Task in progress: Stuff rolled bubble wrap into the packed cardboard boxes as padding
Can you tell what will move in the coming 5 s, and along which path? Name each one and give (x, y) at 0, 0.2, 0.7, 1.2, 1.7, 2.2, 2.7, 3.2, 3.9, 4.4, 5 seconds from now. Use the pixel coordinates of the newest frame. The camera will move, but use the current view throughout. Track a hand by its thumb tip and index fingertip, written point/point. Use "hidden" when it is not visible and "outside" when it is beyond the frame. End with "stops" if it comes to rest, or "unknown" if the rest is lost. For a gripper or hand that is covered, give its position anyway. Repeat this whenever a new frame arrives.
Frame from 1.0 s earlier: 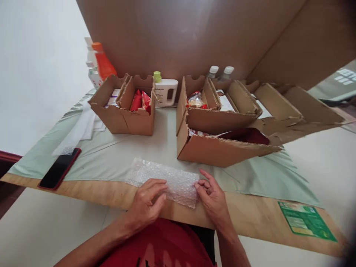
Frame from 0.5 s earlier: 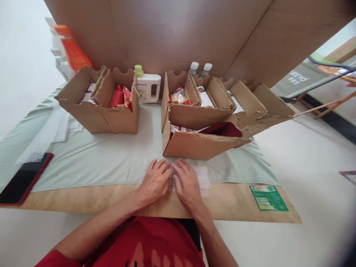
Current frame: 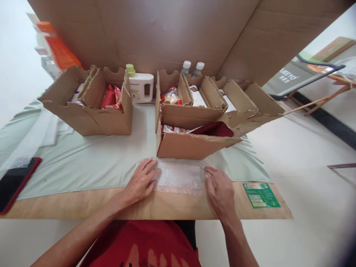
shorter bubble wrap strip: (179, 177) (168, 175) (154, 187) (143, 176) (141, 165) (140, 160) (139, 168) (140, 174) (133, 173) (141, 192) (219, 161)
left hand: (151, 179)/(160, 170) (141, 168)/(143, 158) (132, 153)/(136, 143) (139, 219)/(149, 192) (137, 177)/(142, 167) (133, 182)/(137, 168) (132, 180)/(138, 171) (131, 188)/(141, 179) (129, 188)/(131, 180) (138, 195)/(140, 190) (149, 172)/(154, 160)
right hand: (207, 175)/(203, 170) (191, 167)/(191, 164) (172, 198)/(175, 176) (158, 193)/(152, 192) (160, 183)/(160, 170) (155, 181)/(143, 177) (156, 187)/(148, 180) (150, 184)/(141, 180) (145, 176)/(140, 172) (151, 202)/(148, 186) (236, 162)/(232, 159)

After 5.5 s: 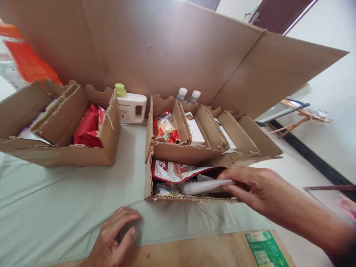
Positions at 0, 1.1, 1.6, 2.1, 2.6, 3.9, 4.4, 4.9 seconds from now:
shorter bubble wrap strip: (205, 186) (187, 187) (187, 187) (177, 215) (124, 214) (114, 157) (119, 136) (119, 124)
cardboard box with maroon pouch: (192, 177) (192, 177) (190, 181) (182, 205) (136, 212) (127, 154) (128, 139) (128, 130)
left hand: (133, 226)/(141, 220) (129, 226)/(136, 218) (164, 212)/(154, 181) (127, 250)/(116, 200) (94, 197)/(92, 166) (107, 196)/(106, 189) (125, 173)/(127, 169) (105, 214)/(111, 208)
right hand: (221, 182)/(216, 184) (243, 187)/(236, 182) (213, 212)/(207, 198) (207, 256)/(202, 234) outside (146, 207)/(151, 184) (143, 212)/(137, 201) (138, 206)/(132, 195)

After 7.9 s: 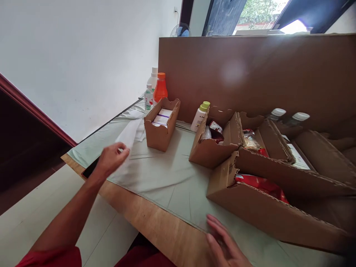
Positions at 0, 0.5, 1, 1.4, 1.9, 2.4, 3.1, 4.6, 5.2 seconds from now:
longer bubble wrap strip: (126, 141) (184, 208) (231, 248) (225, 246) (227, 242) (226, 246) (222, 244) (191, 223) (187, 203)
left hand: (128, 151)/(128, 153) (188, 241)/(194, 229) (181, 194)/(183, 183) (180, 198)/(181, 197) (177, 196)/(179, 194) (199, 238)/(208, 223) (214, 259)/(222, 241) (179, 165)/(182, 159) (169, 244)/(182, 229)

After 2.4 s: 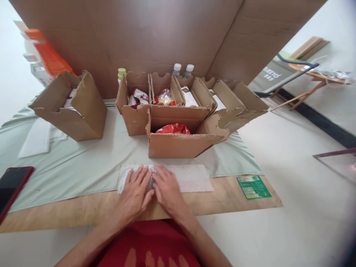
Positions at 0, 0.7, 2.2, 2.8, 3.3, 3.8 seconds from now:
longer bubble wrap strip: (166, 179) (164, 179) (140, 181) (129, 169) (130, 163) (129, 168)
left hand: (147, 187)/(151, 172) (160, 192)/(163, 177) (115, 141)/(118, 134) (121, 209)/(130, 190) (122, 182)/(122, 166) (125, 202)/(127, 188)
right hand: (160, 181)/(153, 172) (192, 183)/(189, 174) (156, 205)/(157, 183) (146, 197)/(144, 190) (151, 191)/(140, 184) (142, 191)/(134, 191)

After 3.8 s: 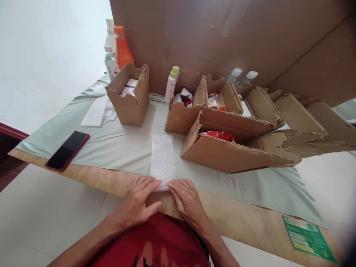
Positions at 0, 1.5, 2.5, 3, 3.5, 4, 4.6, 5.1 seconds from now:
longer bubble wrap strip: (163, 162) (163, 178) (180, 204) (294, 141) (257, 147) (257, 147) (239, 151) (239, 155)
cardboard box with red snack bags: (235, 145) (235, 145) (235, 145) (235, 145) (235, 145) (240, 146) (226, 148) (223, 151)
left hand: (155, 192)/(161, 179) (154, 183)/(158, 174) (171, 207)/(184, 181) (206, 150)/(226, 131) (205, 151)/(218, 126) (207, 158)/(195, 134) (177, 161)/(162, 135) (175, 165)/(161, 141)
right hand: (172, 188)/(165, 186) (174, 193)/(170, 182) (184, 206)/(181, 197) (302, 141)/(308, 138) (263, 139)/(263, 134) (253, 166)/(250, 168) (231, 172)/(228, 171) (234, 177)/(235, 175)

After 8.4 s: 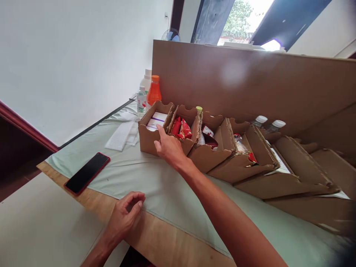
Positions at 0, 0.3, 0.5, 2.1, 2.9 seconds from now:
white padding sheet: (119, 136) (119, 136) (119, 136) (122, 135) (150, 197)
cardboard box with white and purple packs: (155, 127) (153, 133) (150, 174) (257, 197) (256, 197)
left hand: (141, 200)/(144, 198) (121, 193)/(123, 189) (109, 186)/(107, 177) (128, 146)/(121, 137) (139, 203)/(144, 197)
right hand: (158, 143)/(157, 128) (152, 148)/(151, 152) (170, 196)/(163, 198) (257, 227)/(254, 227) outside/(235, 256)

